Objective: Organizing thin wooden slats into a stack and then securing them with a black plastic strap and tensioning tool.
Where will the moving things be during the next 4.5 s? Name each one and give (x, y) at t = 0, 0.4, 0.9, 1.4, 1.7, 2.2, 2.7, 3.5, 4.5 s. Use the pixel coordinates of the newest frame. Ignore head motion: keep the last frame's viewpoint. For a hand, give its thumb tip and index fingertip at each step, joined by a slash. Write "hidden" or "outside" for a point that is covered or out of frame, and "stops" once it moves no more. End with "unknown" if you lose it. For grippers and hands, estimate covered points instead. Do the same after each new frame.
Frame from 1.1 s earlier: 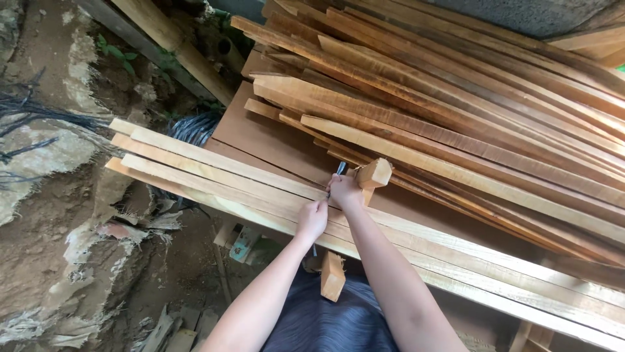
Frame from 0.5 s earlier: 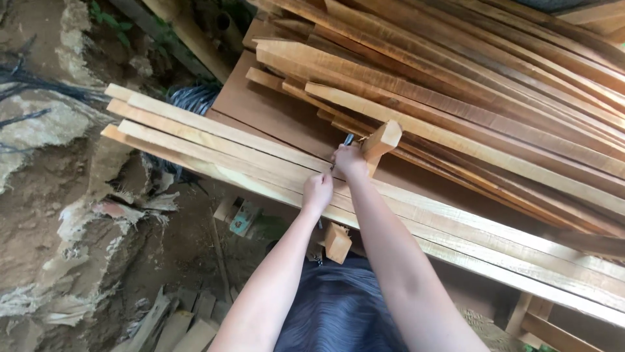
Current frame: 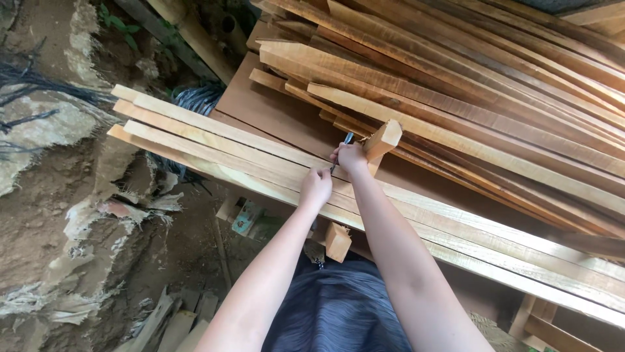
black plastic strap: (332, 170) (340, 174) (342, 178) (340, 171) (341, 170) (346, 162) (347, 159) (346, 159) (352, 159)
left hand: (330, 171)/(329, 181) (340, 178)/(339, 185) (345, 178)/(345, 191) (340, 173)/(341, 188) (326, 166)/(326, 172) (341, 129)/(342, 123) (333, 159)/(334, 160) (344, 159)/(342, 160) (353, 154)/(346, 157)
right hand: (344, 143)/(333, 152) (345, 151)/(343, 158) (350, 161)/(349, 165) (344, 148)/(343, 159) (340, 141)/(341, 146) (343, 152)/(343, 162) (344, 149)/(344, 158) (348, 159)/(345, 150) (354, 162)/(349, 158)

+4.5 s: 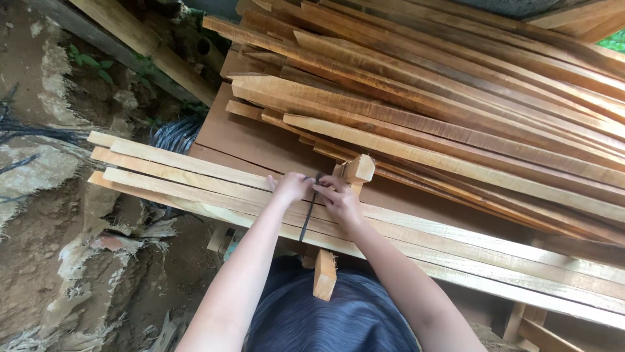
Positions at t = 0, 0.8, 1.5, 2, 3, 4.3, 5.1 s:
bundle of pale wooden slats: (347, 231) (347, 231) (347, 231) (347, 231) (343, 230) (333, 223) (330, 203)
black plastic strap: (315, 188) (312, 192) (313, 185) (313, 190) (300, 195) stops
left hand: (317, 183)/(311, 185) (315, 169)/(311, 173) (318, 191)/(315, 189) (320, 195)/(317, 194) (284, 220)/(296, 220) (241, 214)/(249, 221) (253, 206)/(254, 208)
right hand: (318, 191)/(312, 188) (311, 191)/(313, 184) (316, 168)/(311, 176) (316, 167)/(312, 174) (283, 200)/(306, 195) (271, 185)/(284, 183) (250, 172)/(271, 166)

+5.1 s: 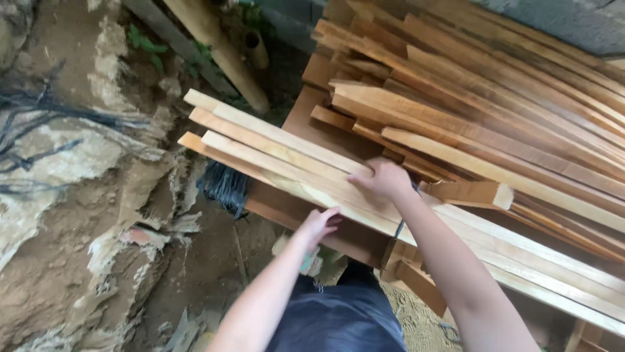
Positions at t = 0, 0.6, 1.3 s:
bundle of pale wooden slats: (405, 217) (424, 212) (424, 212)
left hand: (340, 211)/(331, 213) (267, 199)/(263, 193) (312, 228)/(313, 225)
right hand: (352, 177)/(366, 173) (279, 212)/(280, 211) (317, 205)/(311, 209)

